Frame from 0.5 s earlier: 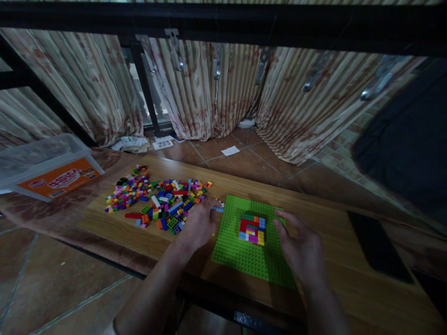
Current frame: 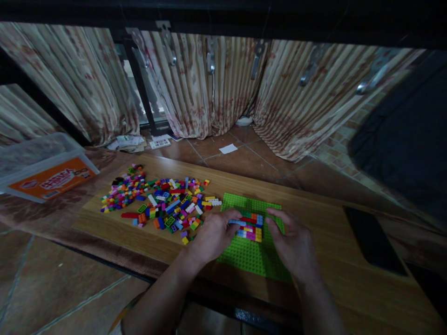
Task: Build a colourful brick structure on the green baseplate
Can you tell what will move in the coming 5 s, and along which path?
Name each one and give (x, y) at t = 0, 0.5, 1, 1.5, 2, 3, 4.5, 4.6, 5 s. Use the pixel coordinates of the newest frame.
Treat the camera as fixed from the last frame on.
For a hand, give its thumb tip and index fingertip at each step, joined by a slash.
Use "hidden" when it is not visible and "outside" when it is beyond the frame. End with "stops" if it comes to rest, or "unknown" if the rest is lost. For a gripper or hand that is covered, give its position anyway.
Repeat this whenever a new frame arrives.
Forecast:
long light blue brick: (237, 222) (245, 225) stops
left hand: (237, 225)/(245, 221) (245, 226)/(252, 216) (235, 219)/(241, 215) (236, 218)/(241, 217) (238, 217)/(242, 217) (229, 212)/(236, 213) (156, 196)/(160, 182) (156, 197)/(160, 184) (162, 193)/(161, 186)
right hand: (269, 219)/(265, 211) (252, 228)/(246, 226) (253, 225)/(253, 224) (259, 223)/(260, 220) (258, 222)/(259, 219) (272, 213)/(270, 216) (266, 221)/(264, 218) unknown

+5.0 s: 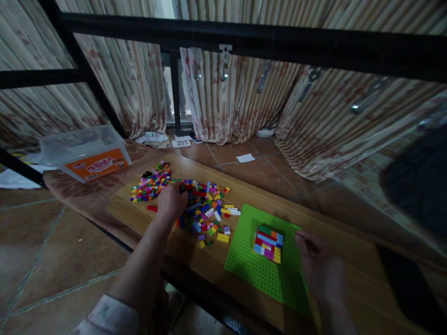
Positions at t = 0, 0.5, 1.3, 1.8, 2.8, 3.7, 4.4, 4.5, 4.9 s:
small lilac brick: hidden (244, 219) (267, 241) (307, 233) (280, 244) (279, 236) (280, 238) (278, 246) (278, 246)
dark blue brick: hidden hidden (257, 245) (253, 234) stops
left hand: (185, 192)/(184, 184) (243, 214)/(241, 218) (269, 233)/(262, 245) (261, 225)/(255, 235) (253, 225)/(254, 236) (254, 225)/(253, 237) (253, 225)/(255, 235) stops
right hand: (297, 236)/(295, 235) (300, 234)/(295, 231) (264, 247)/(263, 239) (303, 240)/(302, 233) (281, 249)/(279, 242) (279, 237)/(280, 233) (282, 237)/(278, 236) (289, 235)/(283, 237) (285, 239)/(281, 236)

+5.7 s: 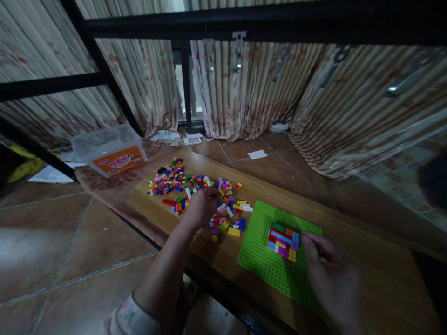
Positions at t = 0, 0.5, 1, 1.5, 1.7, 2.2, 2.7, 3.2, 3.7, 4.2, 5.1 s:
long white brick: hidden hidden hidden hidden hidden (263, 225) (286, 236) (280, 238) stops
left hand: (216, 199)/(222, 198) (197, 191)/(202, 187) (188, 189)/(188, 189) (190, 191)/(192, 191) (189, 187)/(191, 187) (262, 215)/(263, 216) (285, 235)/(285, 233) (268, 232)/(271, 231) stops
right hand: (306, 239)/(302, 237) (304, 241)/(301, 240) (301, 241)/(295, 237) (300, 241)/(295, 238) (303, 240)/(299, 239) (309, 238)/(303, 234) (295, 244)/(287, 238) (290, 242)/(284, 242) (288, 242)/(285, 241) (295, 242)/(294, 240) (293, 241)/(291, 239)

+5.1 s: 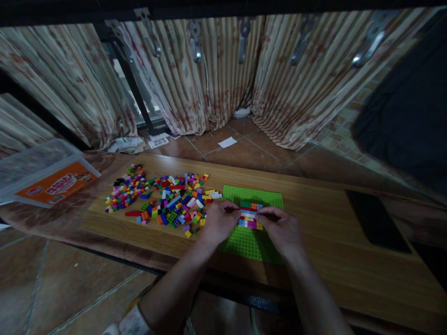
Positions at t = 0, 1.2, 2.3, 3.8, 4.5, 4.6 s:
left hand: (239, 212)/(241, 212) (211, 191)/(211, 195) (195, 186)/(196, 190) (180, 184)/(181, 188) (172, 201)/(176, 197) (177, 205)/(181, 199)
right hand: (257, 215)/(257, 214) (281, 204)/(281, 206) (207, 228)/(198, 222) (214, 218)/(211, 204) (214, 221)/(209, 206) (213, 220)/(208, 207)

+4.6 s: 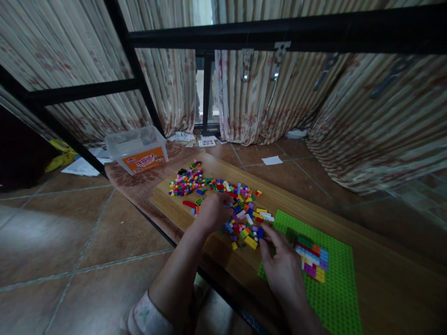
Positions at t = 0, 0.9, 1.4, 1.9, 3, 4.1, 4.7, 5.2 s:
small lime green brick: hidden hidden hidden (320, 258) (327, 273) (321, 270) stops
left hand: (230, 210)/(234, 205) (237, 205)/(245, 199) (265, 213)/(261, 209) (327, 262)/(317, 256) (311, 249)/(307, 250) (303, 246)/(303, 249) (297, 249)/(299, 253) (294, 248)/(297, 252)
right hand: (265, 240)/(260, 224) (273, 241)/(263, 231) (300, 248)/(290, 237) (320, 269)/(319, 252) (332, 282)/(326, 266) (344, 270)/(330, 267) (324, 266)/(322, 261) (321, 265)/(319, 261)

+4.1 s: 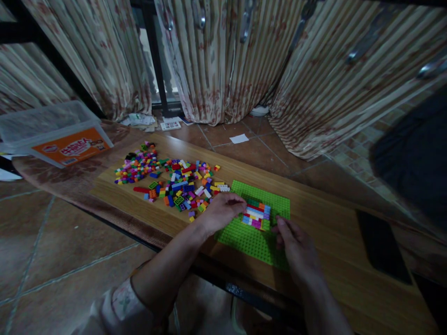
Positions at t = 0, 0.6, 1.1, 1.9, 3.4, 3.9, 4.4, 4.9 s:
left hand: (249, 208)/(249, 210) (246, 212)/(249, 215) (244, 212)/(248, 215) (217, 184)/(219, 185) (199, 196)/(205, 193) (198, 194)/(206, 193) (201, 216)/(210, 215) (202, 208)/(206, 205)
right hand: (279, 219)/(273, 220) (266, 221)/(269, 217) (264, 220)/(266, 218) (292, 214)/(286, 217) (279, 213)/(277, 213) (279, 214)/(276, 213) (282, 212)/(277, 213) (283, 211)/(278, 212)

